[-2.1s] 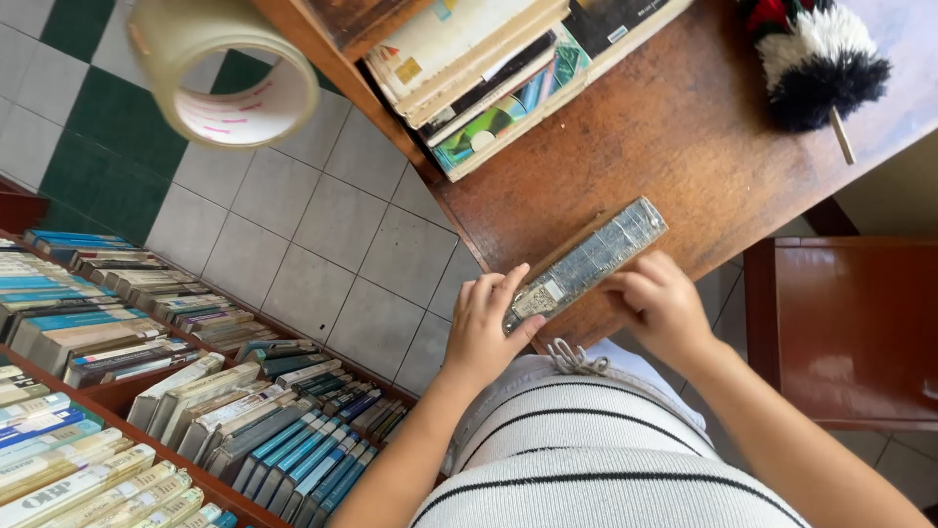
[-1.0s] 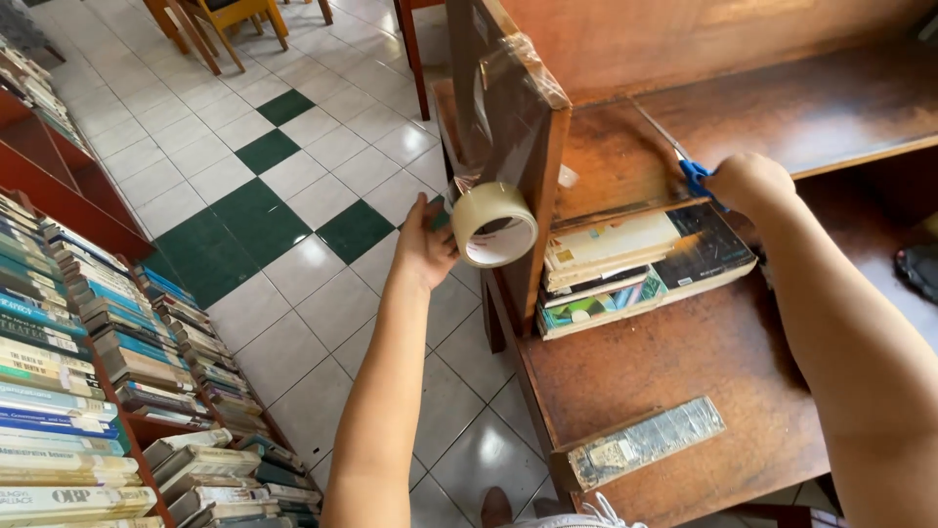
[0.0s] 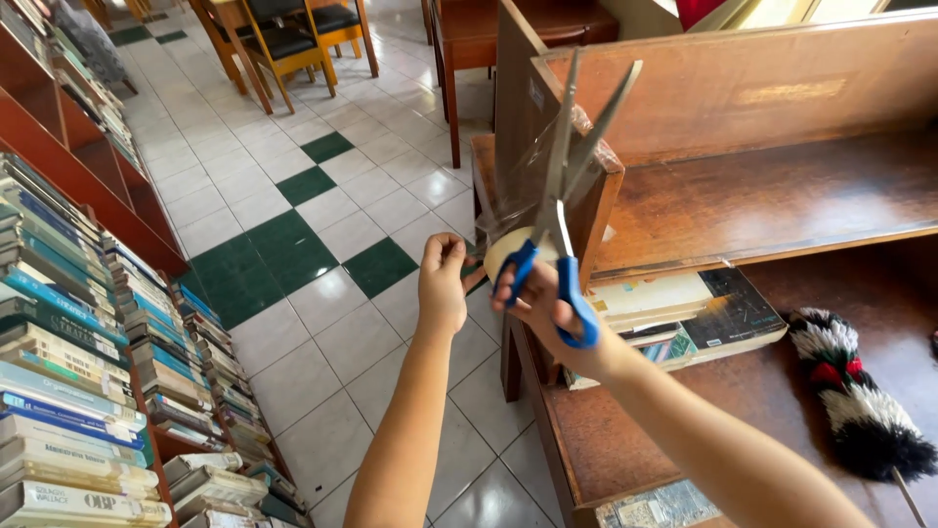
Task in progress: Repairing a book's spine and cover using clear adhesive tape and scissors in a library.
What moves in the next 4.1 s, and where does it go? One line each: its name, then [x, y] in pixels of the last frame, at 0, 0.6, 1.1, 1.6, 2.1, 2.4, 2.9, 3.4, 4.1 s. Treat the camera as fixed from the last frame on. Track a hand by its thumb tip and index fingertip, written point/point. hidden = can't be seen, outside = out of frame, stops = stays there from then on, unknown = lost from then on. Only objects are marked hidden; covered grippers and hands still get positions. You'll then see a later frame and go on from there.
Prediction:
blue-handled scissors: [554, 220] [575, 226] [516, 305] [519, 305] [526, 324] [706, 315] [720, 254] hidden hidden
worn book with gray-blue spine: [657, 509] [657, 509] [657, 509] [657, 509] [657, 509] [657, 509] [657, 509] [657, 509] [694, 493]
roll of clear tape: [516, 258] [515, 269] [532, 270] stops
piece of clear tape: hidden hidden hidden [441, 212] [434, 246] [443, 418] [572, 459] [659, 478] [666, 510]
left hand: [457, 243]/[459, 246] [447, 239]/[452, 239] [440, 228]/[435, 229] [425, 226]/[419, 206] [424, 258]/[417, 244] [439, 417]/[432, 402] [582, 455]/[578, 455] [643, 469]/[640, 467] [664, 495]/[654, 493]
right hand: [569, 314]/[507, 274] [561, 298]/[528, 281] [522, 365]/[503, 348] [525, 344]/[546, 372] [528, 381]/[556, 384] [765, 371]/[724, 351] [714, 287]/[718, 255] [677, 480]/[674, 468] outside/[683, 512]

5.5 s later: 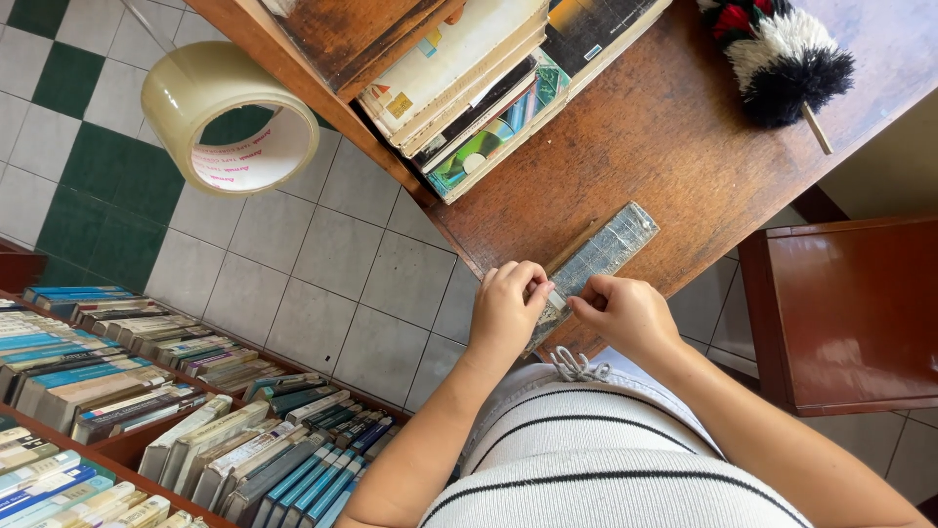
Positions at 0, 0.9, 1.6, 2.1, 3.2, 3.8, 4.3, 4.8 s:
blue-handled scissors: hidden hidden hidden hidden outside outside [71, 249] [47, 131]
worn book with gray-blue spine: [586, 268] [588, 270] [589, 271] [586, 268] [580, 279] [574, 289] stops
left hand: [550, 287]/[542, 287] [541, 292]/[555, 290] [559, 307]/[553, 277] [564, 321]/[550, 277] [548, 308]/[548, 279] outside/[15, 107] outside outside
right hand: [574, 305]/[586, 313] [585, 306]/[602, 312] [592, 342]/[566, 304] [594, 337]/[567, 299] [609, 23]/[589, 16] outside [193, 387]/[230, 223] [62, 197]/[205, 215]

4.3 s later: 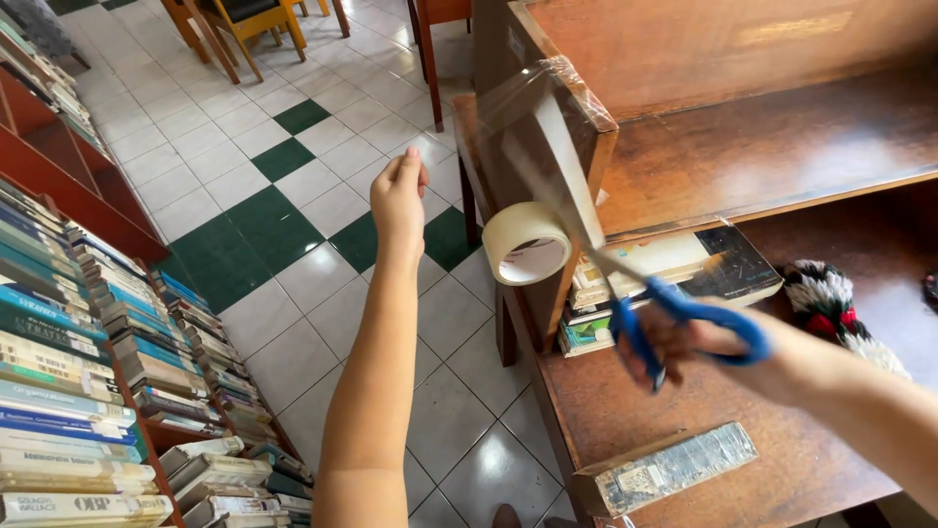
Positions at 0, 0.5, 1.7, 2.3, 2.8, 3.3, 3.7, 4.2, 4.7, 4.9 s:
blue-handled scissors: [604, 264] [493, 210] hidden [724, 214] stops
worn book with gray-blue spine: [674, 468] [674, 468] [674, 468] [695, 458] [696, 456] [690, 457] [694, 456] stops
piece of clear tape: hidden [427, 137] [662, 432] [721, 497] [734, 483] [717, 465] stops
left hand: [410, 152]/[421, 187] [413, 144]/[423, 179] [643, 434]/[649, 441] [717, 516]/[681, 504] [717, 486]/[701, 486] [691, 476]/[676, 476] [687, 470]/[674, 470] [684, 474]/[671, 472] [686, 477]/[693, 474] [693, 480]/[695, 483]
right hand: [693, 326]/[614, 285] [493, 240]/[517, 279] [748, 248]/[748, 236] [725, 497]/[718, 489] [734, 489]/[734, 484] [725, 476]/[738, 446] [716, 465]/[733, 462] [710, 465]/[729, 463] [712, 470]/[736, 471] [706, 470]/[733, 473]

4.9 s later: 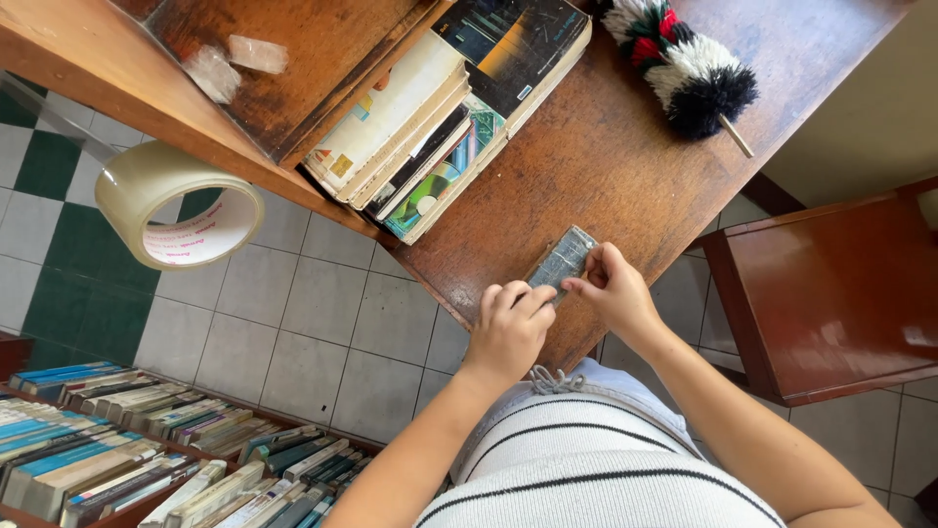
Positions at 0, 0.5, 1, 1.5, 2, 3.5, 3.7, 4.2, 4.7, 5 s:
blue-handled scissors: outside outside outside outside outside [136, 111] [137, 174] [65, 178] outside outside
worn book with gray-blue spine: [538, 285] [540, 285] [540, 287] [540, 288] [541, 290] [536, 303] stops
piece of clear tape: hidden hidden hidden hidden hidden hidden outside outside [271, 360] [415, 319]
left hand: [547, 311]/[548, 314] [539, 320]/[560, 301] [542, 322]/[563, 302] [546, 329]/[547, 324] [548, 336]/[544, 333] outside outside outside [239, 349]/[233, 350] [413, 315]/[402, 316]
right hand: [566, 285]/[590, 273] [572, 304]/[578, 293] [562, 306]/[562, 311] [565, 303]/[593, 311] [609, 246]/[630, 264] [197, 210]/[276, 208] [163, 220]/[271, 239] [107, 244]/[190, 229] outside outside

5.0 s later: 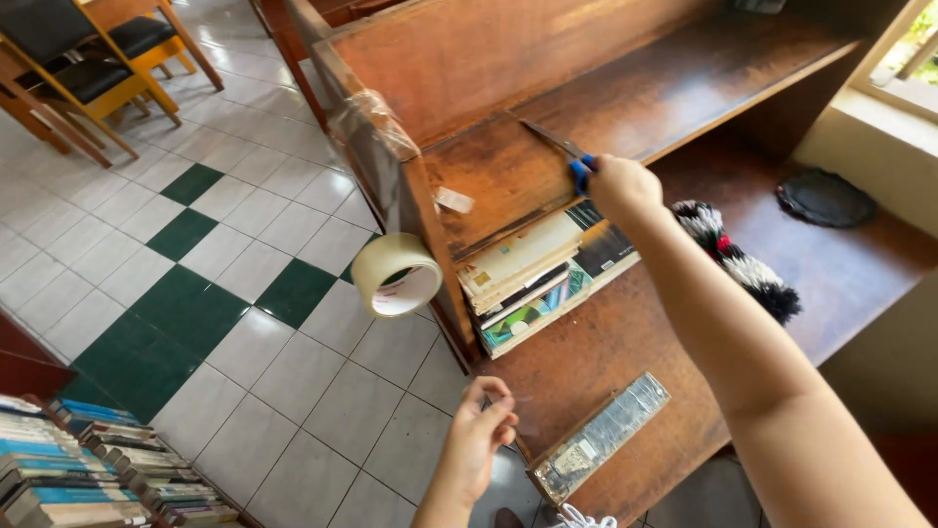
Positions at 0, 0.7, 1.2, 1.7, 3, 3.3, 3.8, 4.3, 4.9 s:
blue-handled scissors: [575, 155] [635, 178] stops
worn book with gray-blue spine: [601, 437] [601, 437] [627, 416] [615, 433] stops
piece of clear tape: [514, 405] [652, 433] [663, 424] [652, 417] [650, 409] [650, 402] [654, 410] [662, 415] [658, 404]
left hand: [513, 401]/[505, 399] [635, 416]/[635, 411] [651, 397]/[639, 372] [650, 394]/[645, 396] [642, 391]/[641, 392] [644, 388]/[640, 388] [652, 394]/[658, 388] [655, 381]/[658, 350] [647, 385]/[640, 393]
right hand: [596, 173]/[597, 183] [663, 422]/[660, 419] [676, 426]/[676, 422] [664, 421]/[666, 417] [659, 416]/[660, 411] [661, 407]/[665, 405] [655, 427]/[659, 413] [671, 409]/[674, 409] [677, 408]/[678, 408]

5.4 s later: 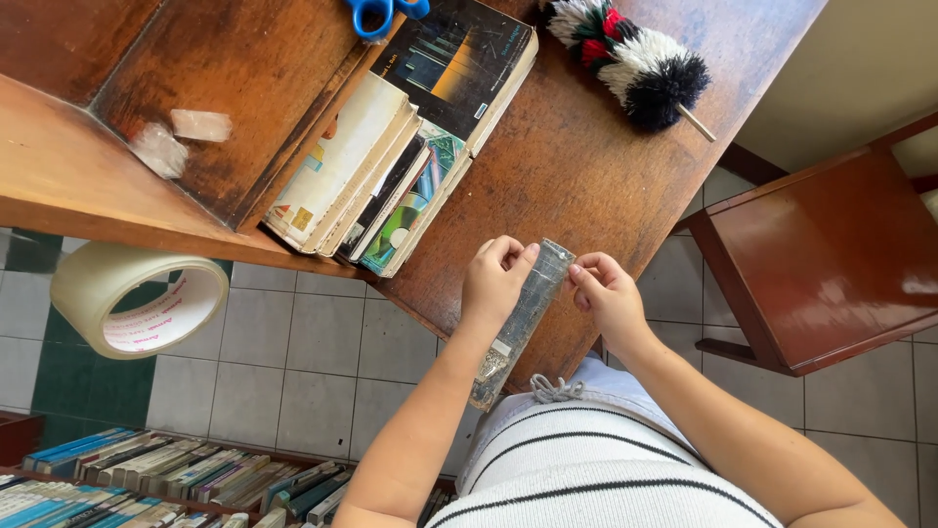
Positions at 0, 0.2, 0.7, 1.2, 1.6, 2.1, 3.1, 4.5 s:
left hand: [535, 249]/[524, 261] [542, 252]/[533, 256] [533, 259]/[529, 282] [535, 251]/[533, 264] [544, 251]/[538, 259] [544, 247]/[536, 255] [543, 247]/[531, 256] [537, 238]/[526, 252]

